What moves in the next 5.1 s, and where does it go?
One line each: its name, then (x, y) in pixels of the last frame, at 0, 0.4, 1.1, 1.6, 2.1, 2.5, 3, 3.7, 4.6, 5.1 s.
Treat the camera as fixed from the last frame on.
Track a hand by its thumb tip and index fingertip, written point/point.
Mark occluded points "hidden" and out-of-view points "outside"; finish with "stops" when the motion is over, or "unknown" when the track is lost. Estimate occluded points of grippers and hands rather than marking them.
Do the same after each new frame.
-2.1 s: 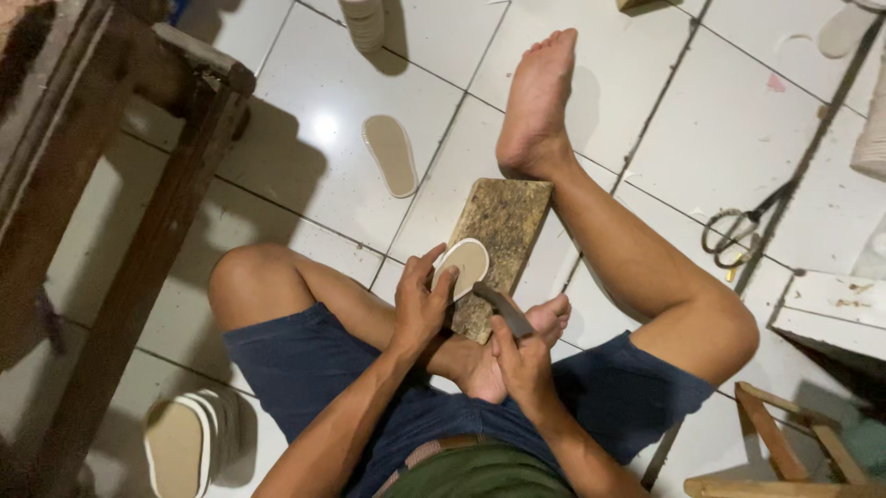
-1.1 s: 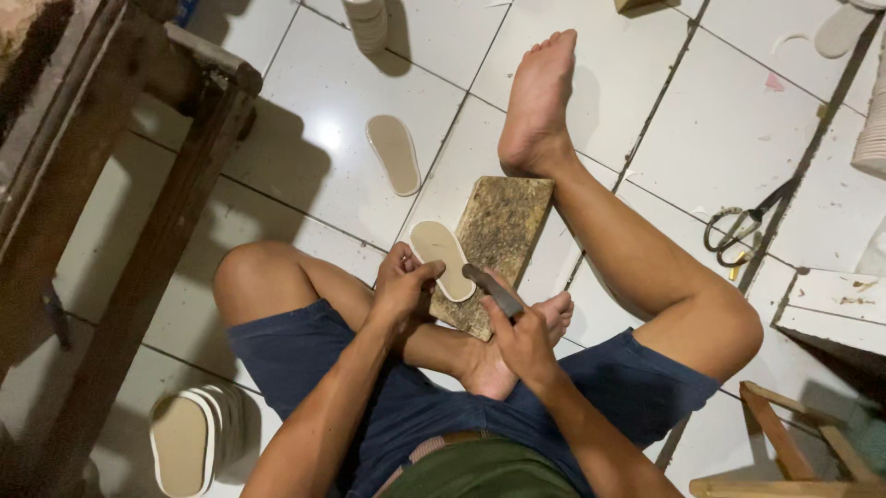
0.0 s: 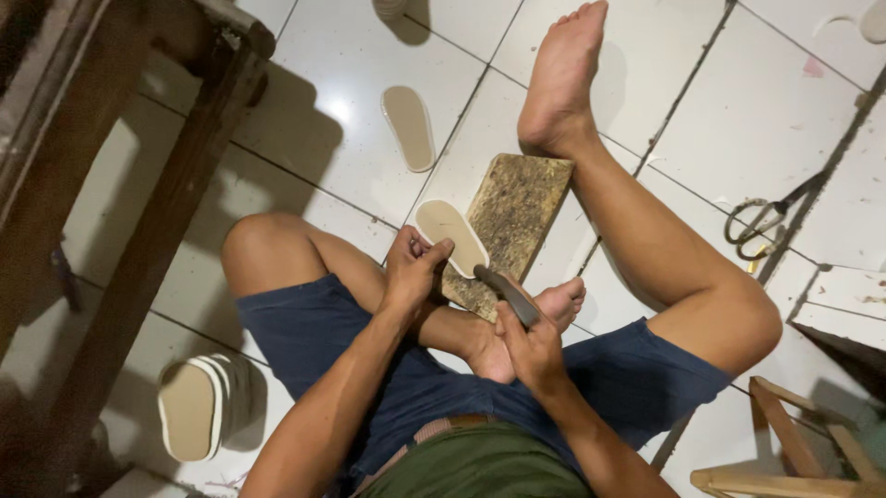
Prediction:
dark metal cobbler's hammer: (512, 300) (487, 308) (499, 260) (506, 240) (576, 257) (599, 285) (592, 281) (550, 256) (473, 154) (500, 217)
small beige sole with white rim: (451, 238) (452, 236) (412, 119) stops
small beige sole with white rim: (190, 409) (190, 409) (190, 409) (185, 394) (461, 238) (465, 242) (465, 242) (467, 238) (479, 232) (483, 240)
left hand: (449, 242)/(432, 245) (449, 239)/(434, 240) (282, 289)/(235, 266) (214, 408)/(146, 407) (454, 281)/(444, 233) (579, 328)/(583, 300) (573, 321)/(584, 302) (466, 252)/(453, 209) (471, 226)/(471, 211) (472, 230)/(457, 226)
right hand: (498, 314)/(503, 281) (482, 315)/(479, 276) (503, 259)/(482, 247) (489, 240)/(482, 221) (566, 251)/(552, 244) (585, 273)/(572, 262) (584, 271)/(571, 259) (521, 263)/(518, 244) (486, 188)/(507, 185) (497, 236)/(516, 231)

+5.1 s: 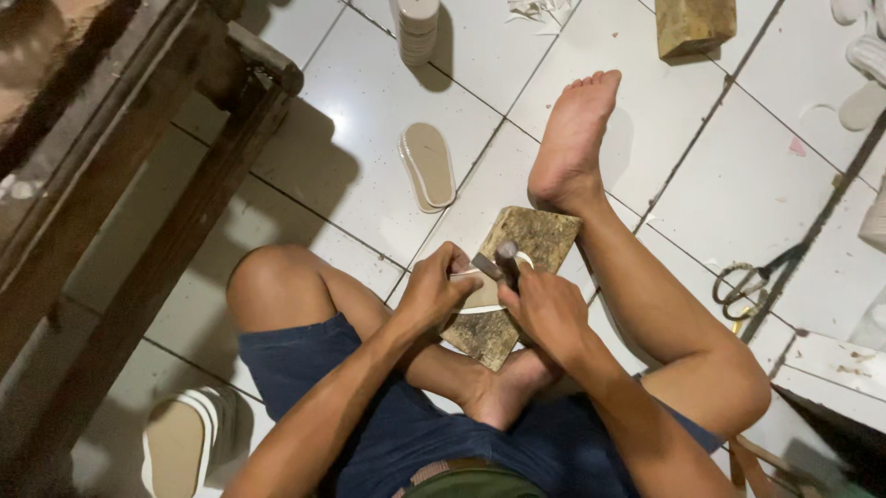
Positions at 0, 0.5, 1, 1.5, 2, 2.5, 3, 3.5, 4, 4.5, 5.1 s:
dark metal cobbler's hammer: (505, 266) (504, 268) (507, 252) (506, 263) (512, 256) (508, 249) (513, 247) (513, 253) (511, 246) (509, 244) (520, 256)
small beige sole with white rim: (487, 288) (490, 288) (490, 294) (493, 297) (496, 299) (493, 301) (493, 305) (487, 309) (478, 313) (473, 313) (458, 309)

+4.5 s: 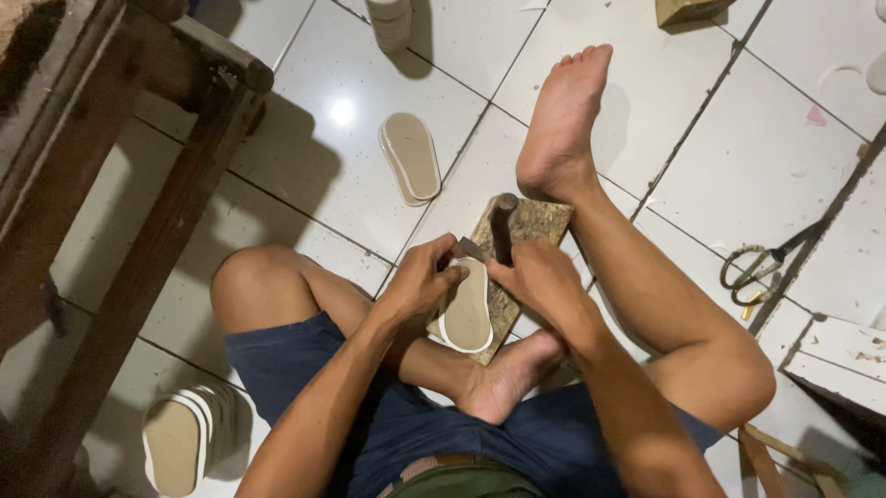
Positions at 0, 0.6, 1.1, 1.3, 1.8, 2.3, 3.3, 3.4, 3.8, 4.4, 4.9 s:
dark metal cobbler's hammer: (500, 232) (511, 245) (509, 244) (504, 230) (506, 237) (502, 250) (496, 248) (497, 233) (499, 243) (497, 261) (501, 264)
small beige sole with white rim: (465, 304) (449, 301) (447, 296) (449, 295) (451, 293) (452, 293) (458, 292) (464, 288) stops
right hand: (493, 264)/(517, 269) (496, 272)/(517, 277) (500, 270)/(525, 270) (494, 263)/(513, 265) (495, 268)/(514, 272) (496, 274)/(519, 275) (498, 274)/(517, 271) (492, 262)/(513, 258) (495, 271)/(516, 273) (487, 281)/(510, 289) (492, 284)/(516, 290)

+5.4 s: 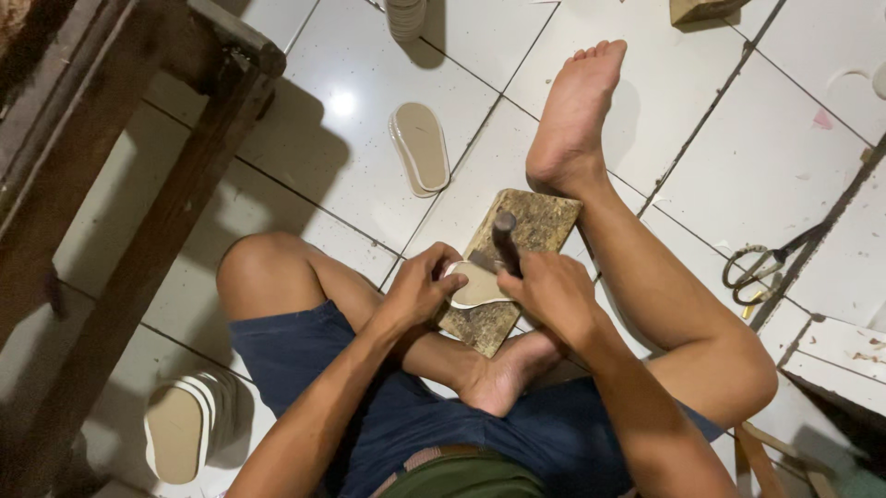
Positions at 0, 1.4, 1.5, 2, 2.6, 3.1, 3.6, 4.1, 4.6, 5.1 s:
dark metal cobbler's hammer: (504, 245) (495, 221) (493, 232) (501, 233) (509, 246) (504, 238) (507, 233) (514, 235) (517, 243) (525, 244)
small beige sole with white rim: (483, 284) (493, 286) (488, 287) (488, 293) (481, 299) (478, 302) (475, 301) (469, 300) (463, 295) (450, 296)
right hand: (499, 274)/(519, 276) (493, 258)/(516, 256) (493, 264)/(514, 264) (501, 266)/(525, 264) (504, 273)/(525, 271) (499, 269)/(523, 271) (501, 259)/(524, 263) (505, 266)/(531, 268) (505, 269)/(522, 272) (502, 269)/(525, 278)

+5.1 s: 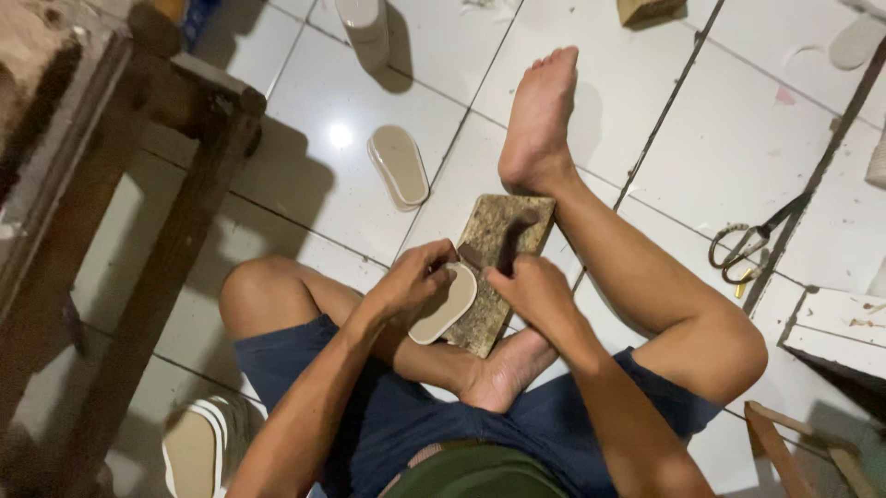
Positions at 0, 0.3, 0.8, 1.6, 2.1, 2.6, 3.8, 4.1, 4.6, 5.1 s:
dark metal cobbler's hammer: (508, 246) (500, 255) (504, 245) (492, 234) (485, 234) (479, 254) (509, 279) (509, 274) (512, 280) (517, 331)
small beige sole with white rim: (442, 303) (443, 301) (444, 300) (447, 291) (450, 290) (450, 296) (455, 298) stops
left hand: (452, 274)/(450, 264) (453, 269)/(449, 263) (457, 269)/(454, 264) (455, 279)/(448, 269) (456, 279)/(451, 272) (455, 286)/(446, 278) (457, 298)/(445, 265) stops
right hand: (489, 272)/(513, 279) (486, 280)/(508, 286) (482, 270)/(503, 278) (484, 266)/(505, 266) (481, 268)/(503, 265) (474, 277)/(496, 274) (499, 295)/(505, 262) (492, 289)/(495, 257) (495, 291)/(495, 276) (503, 332)/(504, 317)

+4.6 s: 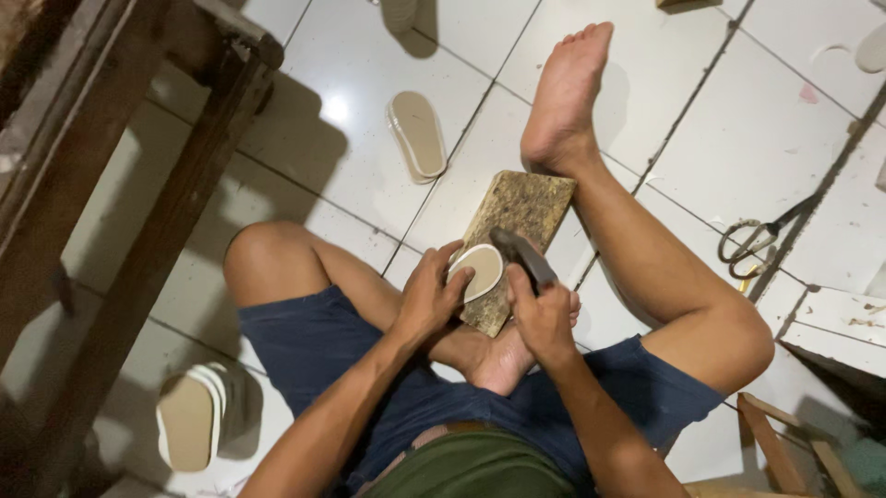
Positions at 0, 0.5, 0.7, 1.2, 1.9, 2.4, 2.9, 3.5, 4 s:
dark metal cobbler's hammer: (525, 260) (527, 311) (542, 299) (549, 277) (523, 308) (501, 322) (510, 309) (505, 314) (499, 300)
small beige sole with white rim: (469, 275) (473, 277) (472, 277) (460, 254) (458, 257) (458, 257) (438, 204) (445, 124) (446, 129)
left hand: (470, 270)/(460, 242) (467, 270)/(456, 246) (466, 271)/(456, 246) (453, 256)/(438, 251) (451, 262)/(435, 259) (453, 261)/(436, 259) (432, 199)/(418, 183) (470, 157)/(441, 110) (475, 240)/(454, 200)
right hand: (507, 270)/(507, 255) (513, 312)/(515, 297) (521, 309)/(529, 288) (532, 290)/(538, 260) (514, 317)/(522, 288) (495, 334)/(501, 297) (495, 321)/(507, 284) (520, 305)/(491, 295) (481, 299)/(487, 273)

